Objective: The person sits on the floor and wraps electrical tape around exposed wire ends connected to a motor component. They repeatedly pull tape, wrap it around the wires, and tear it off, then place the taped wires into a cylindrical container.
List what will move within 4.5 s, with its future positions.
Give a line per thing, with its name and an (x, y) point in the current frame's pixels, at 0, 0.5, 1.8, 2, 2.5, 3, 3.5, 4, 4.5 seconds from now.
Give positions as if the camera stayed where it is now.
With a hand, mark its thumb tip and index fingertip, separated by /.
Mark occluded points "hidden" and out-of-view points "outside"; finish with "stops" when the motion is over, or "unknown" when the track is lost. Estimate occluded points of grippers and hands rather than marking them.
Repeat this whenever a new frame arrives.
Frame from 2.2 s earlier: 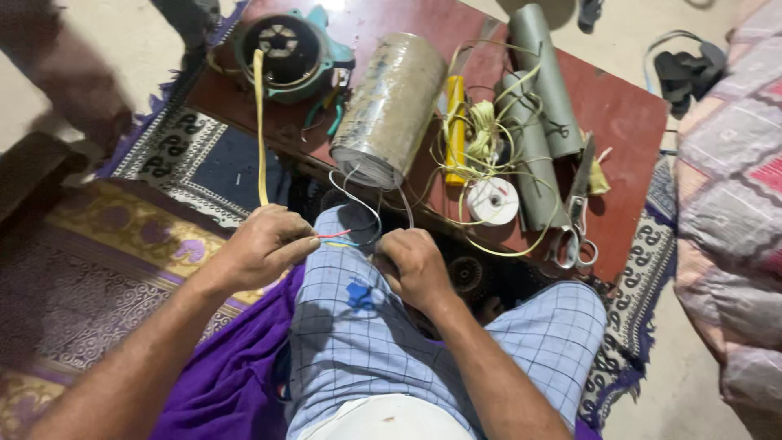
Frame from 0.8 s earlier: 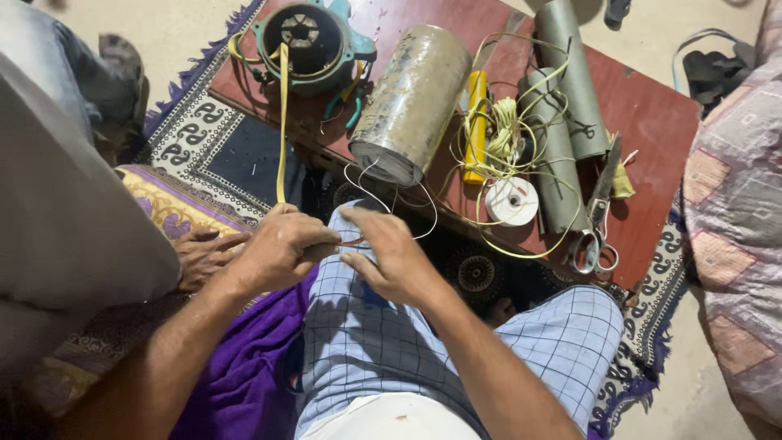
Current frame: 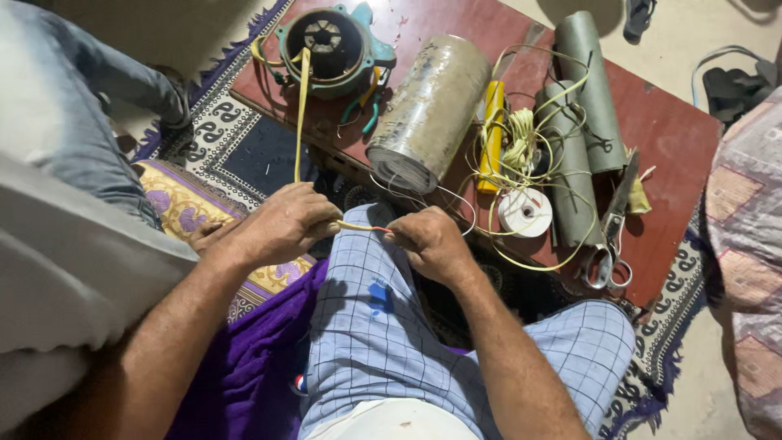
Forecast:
black electrical tape roll: hidden hidden hidden hidden (570, 164) (409, 270) (360, 299) (358, 294) (353, 295)
left hand: (343, 232)/(340, 221) (339, 239)/(339, 230) (340, 265)/(340, 252) (351, 264)/(344, 254) (335, 260)/(332, 231) (364, 284)/(379, 255) (345, 284)/(346, 282) (341, 296)/(347, 281) (342, 289)/(346, 282)
right hand: (386, 240)/(387, 232) (497, 216)/(498, 209) (524, 162)/(536, 164) (524, 158)/(539, 160) (587, 153)/(593, 150) (417, 259)/(420, 244) (369, 291)/(362, 271) (366, 286)/(361, 267) (363, 289)/(357, 265)

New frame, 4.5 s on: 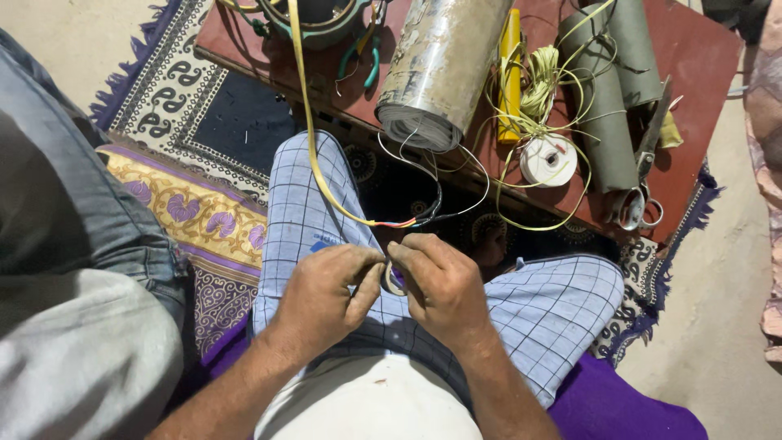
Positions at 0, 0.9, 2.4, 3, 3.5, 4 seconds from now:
black electrical tape roll: (392, 277) (409, 264) (382, 248) (382, 244) stops
left hand: (379, 271)/(380, 262) (405, 294)/(407, 271) (369, 259)/(364, 236) (366, 251)/(364, 232) (370, 255)/(360, 241) (366, 249)/(366, 232)
right hand: (401, 268)/(394, 244) (413, 259)/(412, 244) (382, 270)/(392, 248) stops

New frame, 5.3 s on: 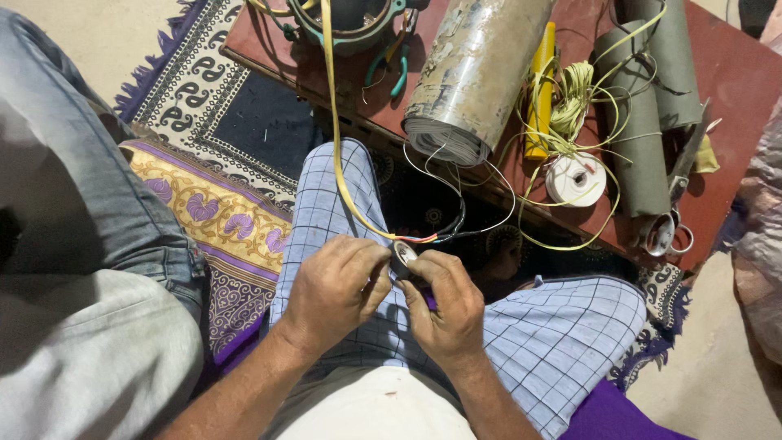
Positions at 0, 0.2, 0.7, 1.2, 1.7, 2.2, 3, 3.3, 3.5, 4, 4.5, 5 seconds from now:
flat yellow power cable: (337, 152) (337, 152) (337, 152) (337, 152) (337, 152) (337, 152) (341, 141) (341, 139) (344, 138) (354, 138) stops
black electrical tape roll: (402, 258) (402, 261) (402, 260) (400, 266) (398, 266) (393, 290) (395, 270) (395, 263) (396, 259) (410, 256) (414, 249) (403, 229)
left hand: (390, 271)/(386, 253) (389, 272)/(382, 259) (381, 263)/(384, 251) (382, 275)/(382, 260) (381, 272)/(378, 257) (378, 269)/(376, 272) (370, 236)/(384, 211) (381, 240)/(395, 227) (383, 238)/(397, 228) (390, 245)/(405, 230) (389, 245)/(407, 225) (402, 245)/(386, 240)
right hand: (401, 279)/(412, 262) (402, 281)/(412, 265) (402, 280)/(415, 261) (401, 285)/(410, 269) (400, 283)/(408, 267) (405, 282)/(395, 274) (396, 232)/(392, 221) (398, 236)/(392, 223) (402, 253)/(395, 234) (415, 256)/(408, 238) (413, 267)/(423, 212) (410, 208)/(402, 205)

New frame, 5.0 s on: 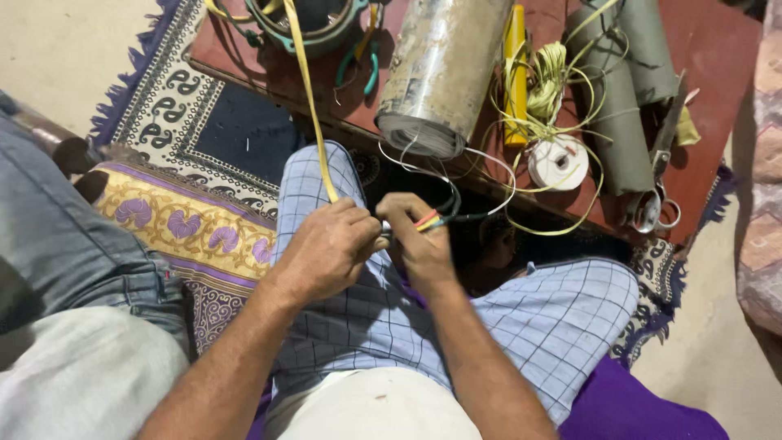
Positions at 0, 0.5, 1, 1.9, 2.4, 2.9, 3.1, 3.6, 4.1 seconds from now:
black electrical tape roll: (386, 229) (394, 259) (384, 231) (385, 221) (401, 277) (393, 262) (390, 256) (382, 241) (399, 269)
left hand: (385, 244)/(368, 241) (373, 249)/(390, 225) (385, 252)/(370, 249) (383, 258)/(375, 253) (375, 267)/(390, 248) (385, 263)/(383, 256) (381, 262)/(379, 256) (374, 270)/(377, 260) (383, 260)/(382, 253)
right hand: (391, 206)/(383, 204) (412, 273)/(396, 249) (385, 209)/(379, 208) (386, 233)/(394, 214) (404, 255)/(389, 261) (385, 228)/(391, 217) (396, 243)/(382, 246) (389, 258)/(395, 244) (402, 259)/(391, 255)

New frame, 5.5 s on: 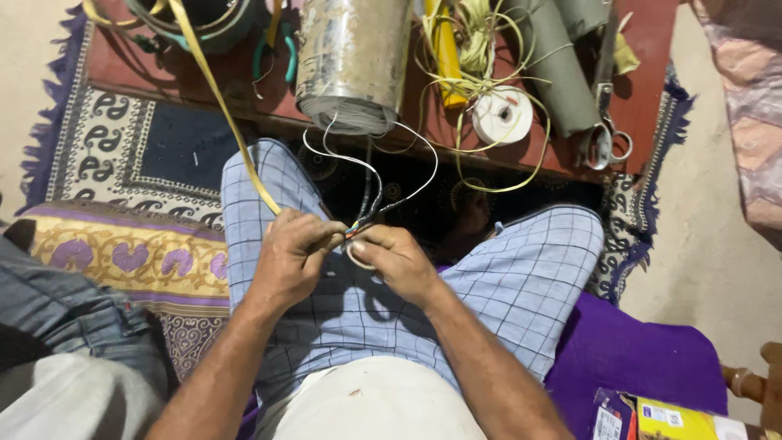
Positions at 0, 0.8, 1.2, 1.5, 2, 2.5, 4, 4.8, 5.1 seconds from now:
metal motor stator cylinder: (353, 59) (353, 59) (353, 59) (353, 59) (353, 59) (353, 59) (343, 17) (348, 27) (343, 10)
flat yellow power cable: (238, 141) (221, 133) (227, 136) (227, 136) (225, 119) (221, 107) (238, 107) stops
black electrical tape roll: (359, 254) (604, 182) (561, 74) (549, 82) (531, 93) stops
bundle of thin yellow wire: (477, 34) (477, 34) (477, 34) (477, 34) (469, 3) outside (616, 17) stops
left hand: (337, 237)/(344, 225) (332, 250)/(321, 224) (298, 289)/(277, 253) (260, 284)/(239, 254) (322, 247)/(313, 224) (294, 193)/(286, 167) (335, 106)/(331, 105) (330, 118)/(286, 67) (330, 82)/(298, 31)
right hand: (354, 243)/(342, 248) (604, 185)/(591, 169) (563, 42)/(571, 27) (485, 55)/outside (466, 24)/(454, 15) outside (366, 154)/(394, 122) (384, 145)/(402, 55) (353, 98)/(400, 15)

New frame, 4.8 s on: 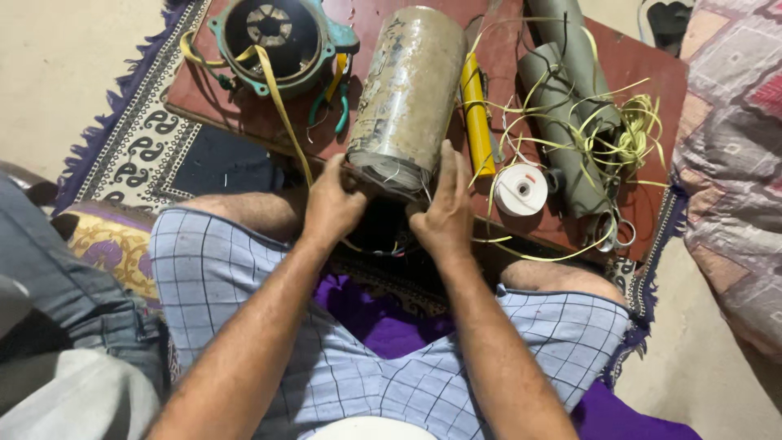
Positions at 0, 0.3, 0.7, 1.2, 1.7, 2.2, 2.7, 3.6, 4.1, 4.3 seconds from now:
metal motor stator cylinder: (407, 103) (408, 93) (407, 82) (404, 128) (405, 150) (417, 82) (420, 76) (430, 41) stops
flat yellow power cable: (296, 147) (296, 147) (296, 147) (296, 147) (296, 147) (296, 147) (296, 147) (296, 148) (265, 86) (246, 138)
left hand: (375, 174)/(346, 126) (383, 144)/(364, 99) (386, 127)/(358, 77) (364, 183)/(351, 113) (362, 146)/(347, 119) (402, 54)/(380, 51) outside (438, 188)/(428, 165) (404, 107)/(417, 75) (375, 142)/(393, 106)
right hand: (416, 202)/(449, 132) (399, 160)/(455, 102) (397, 140)/(458, 83) (402, 199)/(461, 152) (434, 178)/(466, 147) (438, 81)/(468, 102) (497, 190)/(496, 183) (442, 221)/(440, 122) outside (458, 44)/(465, 28)

